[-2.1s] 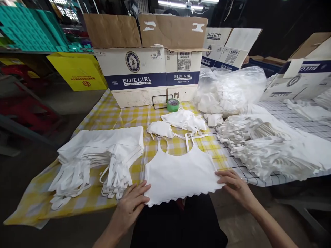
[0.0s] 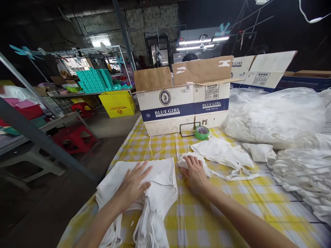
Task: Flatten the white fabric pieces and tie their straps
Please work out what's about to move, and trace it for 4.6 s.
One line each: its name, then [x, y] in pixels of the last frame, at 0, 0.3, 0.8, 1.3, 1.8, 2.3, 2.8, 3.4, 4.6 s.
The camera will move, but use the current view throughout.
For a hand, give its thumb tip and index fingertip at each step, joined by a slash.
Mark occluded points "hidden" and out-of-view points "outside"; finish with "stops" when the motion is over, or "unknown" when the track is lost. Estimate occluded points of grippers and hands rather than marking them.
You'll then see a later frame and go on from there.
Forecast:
white scalloped camisole with straps: [193, 163] [193, 163] [193, 163] [193, 163] [193, 163] [193, 163] [193, 163] [258, 230] [225, 229]
left hand: [148, 182]/[151, 168] [155, 204]/[161, 187] [209, 212]/[208, 206] [228, 232]/[230, 219] [228, 229]/[228, 225] [210, 213]/[215, 209] [199, 209]/[196, 190] [252, 210]/[240, 182] [233, 223]/[238, 231]
right hand: [185, 167]/[183, 160] [196, 173]/[194, 171] [214, 223]/[210, 222] [232, 242]/[227, 247] [230, 240]/[228, 245] [221, 234]/[217, 237] [203, 161]/[203, 162] [311, 166]/[300, 171] outside

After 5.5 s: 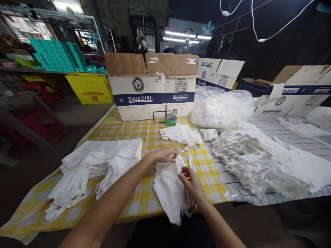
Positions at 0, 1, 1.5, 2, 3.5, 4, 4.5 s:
white scalloped camisole with straps: [171, 186] [175, 149] [174, 181] [176, 175] [255, 214] [215, 222] [196, 226]
left hand: [175, 161]/[174, 161] [153, 139]/[142, 142] [161, 155]/[161, 160] [165, 156]/[166, 156] [137, 172]/[141, 171] unknown
right hand: [180, 173]/[181, 171] [212, 124]/[212, 127] [194, 152]/[196, 153] [175, 172]/[171, 176] unknown

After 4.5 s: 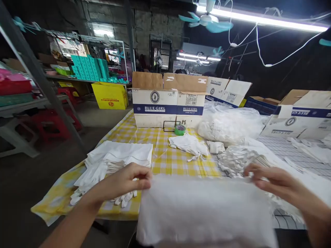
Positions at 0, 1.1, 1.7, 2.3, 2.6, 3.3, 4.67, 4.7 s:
white scalloped camisole with straps: [206, 210] [185, 176] stops
left hand: [151, 185]/[146, 191] [167, 187]/[169, 172] [167, 183]/[166, 170] [174, 176]/[177, 166] [174, 176]/[174, 164] [197, 188]/[201, 182] [205, 186]/[207, 175] [204, 185]/[207, 175]
right hand: [259, 186]/[261, 190] [204, 184]/[202, 173] [210, 181]/[208, 172] [206, 172]/[206, 164] [201, 174]/[201, 165] [217, 226]/[215, 235] outside outside

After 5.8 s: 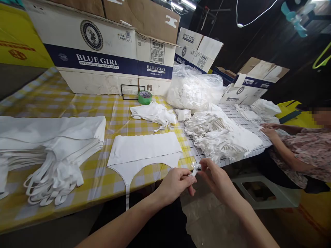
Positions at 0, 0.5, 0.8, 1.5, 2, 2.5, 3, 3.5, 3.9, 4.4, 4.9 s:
white scalloped camisole with straps: [145, 152] [145, 152] [144, 151] [142, 152] [143, 151] [143, 152] [144, 151] [149, 152] [149, 154] [147, 156] [138, 159]
left hand: [196, 177]/[197, 184] [175, 162]/[175, 161] [163, 154]/[163, 156] [163, 150]/[165, 152] [163, 150]/[163, 154] [163, 150]/[164, 154] [165, 151]/[164, 154] [129, 152]/[132, 141] unknown
right hand: [203, 171]/[201, 168] [190, 165]/[185, 163] [174, 154]/[174, 158] [171, 150]/[168, 152] [171, 149]/[168, 150] [172, 150]/[167, 151] [167, 150]/[166, 151] [192, 185]/[188, 182] [120, 211]/[115, 215] [168, 240]/[168, 243] [196, 221]/[189, 221]

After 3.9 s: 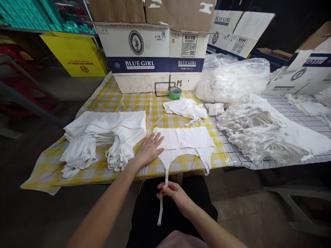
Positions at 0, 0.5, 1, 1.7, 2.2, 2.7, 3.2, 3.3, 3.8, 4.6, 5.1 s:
right hand: [164, 185]/[159, 187] [205, 218]/[205, 222] [240, 208]/[230, 206] [198, 165]/[194, 158] [185, 147]/[185, 152] [175, 143]/[174, 145] [171, 142]/[170, 143] [171, 142]/[170, 143] [179, 144]/[174, 146] [179, 145]/[175, 148] [204, 129]/[207, 130]

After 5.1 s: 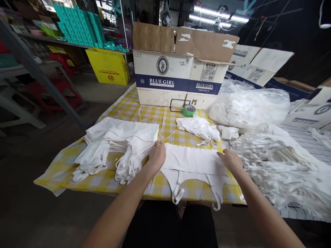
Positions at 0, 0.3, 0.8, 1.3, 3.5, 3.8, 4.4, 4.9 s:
white scalloped camisole with straps: [192, 165] [194, 163] [202, 163] [224, 132] [97, 154] [118, 132] [127, 129] [126, 127]
left hand: [166, 149]/[164, 145] [166, 148]/[164, 149] [167, 148]/[166, 149] [177, 124]/[174, 123] [38, 119]/[39, 114] [89, 114]/[93, 111] [101, 116]/[100, 114] [127, 120]/[126, 111]
right hand: [218, 153]/[221, 155] [214, 157]/[217, 158] [221, 154]/[218, 154] [245, 138]/[242, 139] [160, 144]/[160, 150] [153, 126]/[154, 130] [156, 125]/[156, 128] [186, 124]/[184, 121]

